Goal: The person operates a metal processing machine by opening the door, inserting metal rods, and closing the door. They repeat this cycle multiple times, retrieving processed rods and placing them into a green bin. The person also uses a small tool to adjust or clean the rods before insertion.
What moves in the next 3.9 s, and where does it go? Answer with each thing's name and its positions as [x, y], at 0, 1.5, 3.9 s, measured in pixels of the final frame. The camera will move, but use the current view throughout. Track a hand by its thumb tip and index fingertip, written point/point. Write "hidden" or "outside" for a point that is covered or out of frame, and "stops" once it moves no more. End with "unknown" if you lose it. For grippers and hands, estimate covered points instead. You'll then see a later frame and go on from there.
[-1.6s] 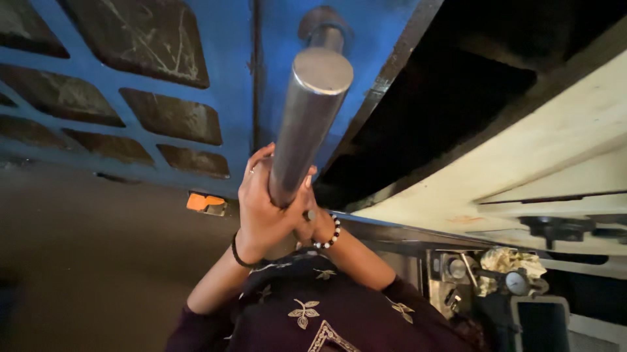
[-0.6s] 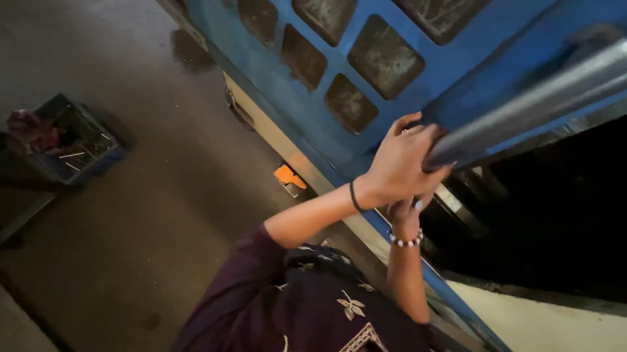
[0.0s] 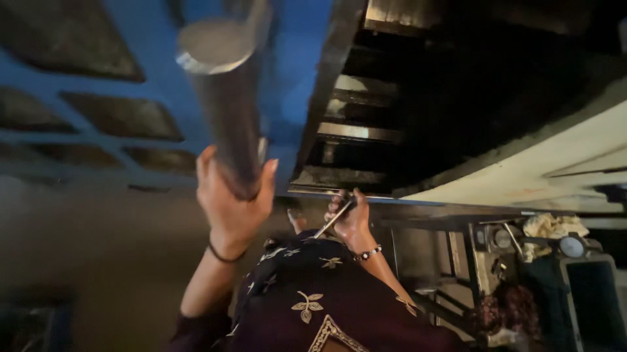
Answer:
blue machine door with grey panes: [127, 108] [70, 155] [45, 170]
steel rod: [334, 218] [274, 38] [230, 24]
left hand: [272, 162]/[234, 144] [21, 176]/[23, 173] [35, 226]/[46, 221]
right hand: [354, 191]/[344, 195] [304, 3]/[267, 12] [237, 17]/[244, 19]

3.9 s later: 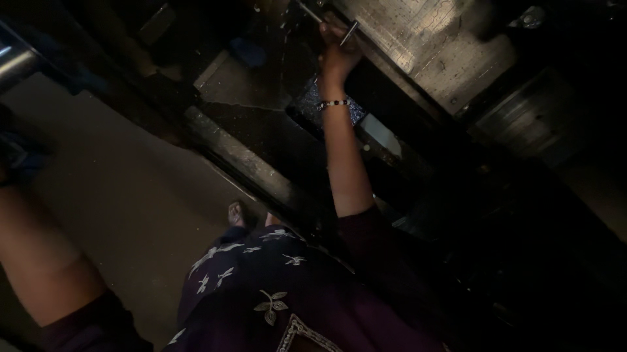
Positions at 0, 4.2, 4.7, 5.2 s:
blue machine door with grey panes: [44, 49] [314, 250] stops
steel rod: [348, 34] hidden outside outside
left hand: outside/[16, 99] [313, 301]/[321, 305] [356, 347]/[365, 344] outside

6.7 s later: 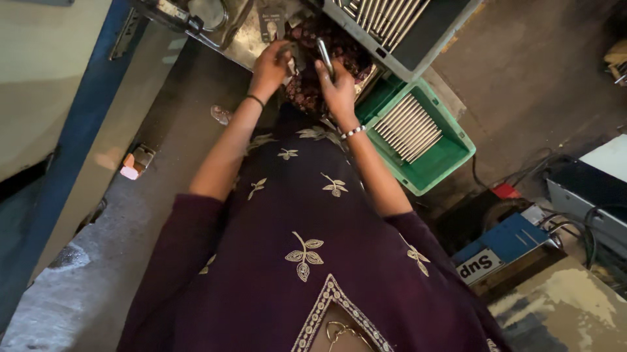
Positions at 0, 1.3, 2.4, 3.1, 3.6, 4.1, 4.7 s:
steel rod: [327, 62] [329, 64] [438, 140] hidden hidden hidden hidden
flat metal gauge: [291, 61] [316, 57] [276, 43] hidden hidden hidden hidden
left hand: [300, 38]/[297, 25] [313, 45]/[318, 40] [256, 25]/outside [219, 113]/[213, 102] [164, 213]/[160, 208] [145, 276]/[141, 274] [177, 318]/[176, 316]
right hand: [313, 57]/[322, 69] [326, 64]/[324, 63] [440, 136]/[448, 135] [363, 66]/[387, 48] [155, 220]/[143, 221] [129, 288]/[131, 288] [153, 329]/[157, 328]

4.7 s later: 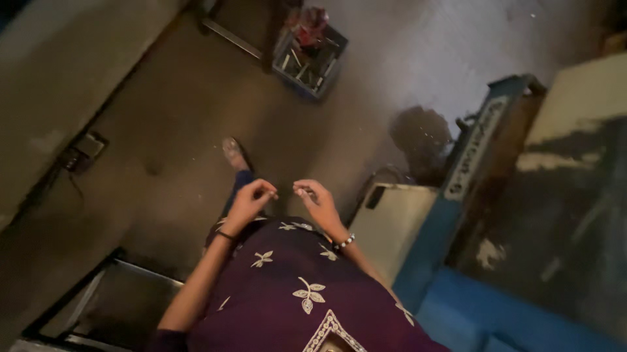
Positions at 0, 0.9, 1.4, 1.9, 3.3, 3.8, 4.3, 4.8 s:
left hand: [272, 192]/[274, 191] outside unknown
right hand: [299, 191]/[296, 184] outside outside outside outside outside outside outside

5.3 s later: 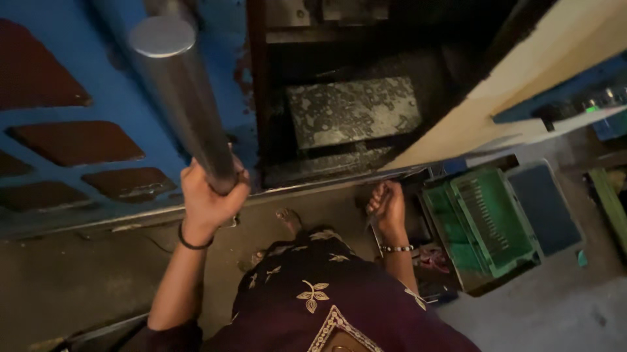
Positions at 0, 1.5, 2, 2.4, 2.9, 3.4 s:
blue machine door with reddish panes: [78, 127] [32, 115] outside outside outside outside
steel rod: [373, 213] [283, 151] hidden hidden hidden hidden
left hand: [244, 173]/[237, 165] [204, 204]/[164, 227] [125, 204]/[101, 226] [140, 199]/[118, 219] [145, 198]/[117, 222] [142, 205]/[114, 230]
right hand: [388, 182]/[384, 193] [288, 110]/[282, 121] [184, 39]/[167, 49] [189, 13]/[164, 19] [189, 16]/[162, 21] [168, 11]/[146, 15]

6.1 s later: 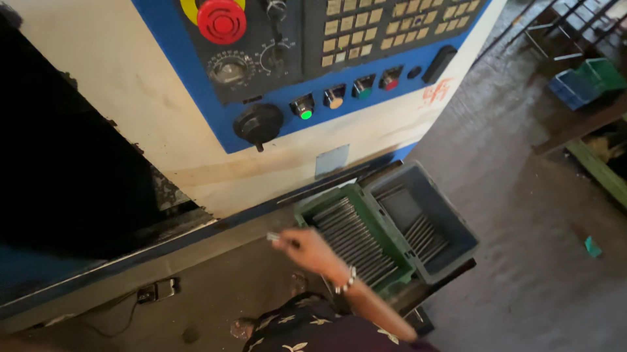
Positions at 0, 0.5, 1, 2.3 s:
blue machine door with reddish panes: [39, 269] [73, 191] [161, 248] hidden
steel rod: [284, 242] [305, 259] outside outside
left hand: [14, 224]/outside [87, 208]/[47, 201] [261, 297]/[264, 283] outside/[381, 339]
right hand: [278, 242]/[282, 242] [298, 260]/[307, 262] outside outside

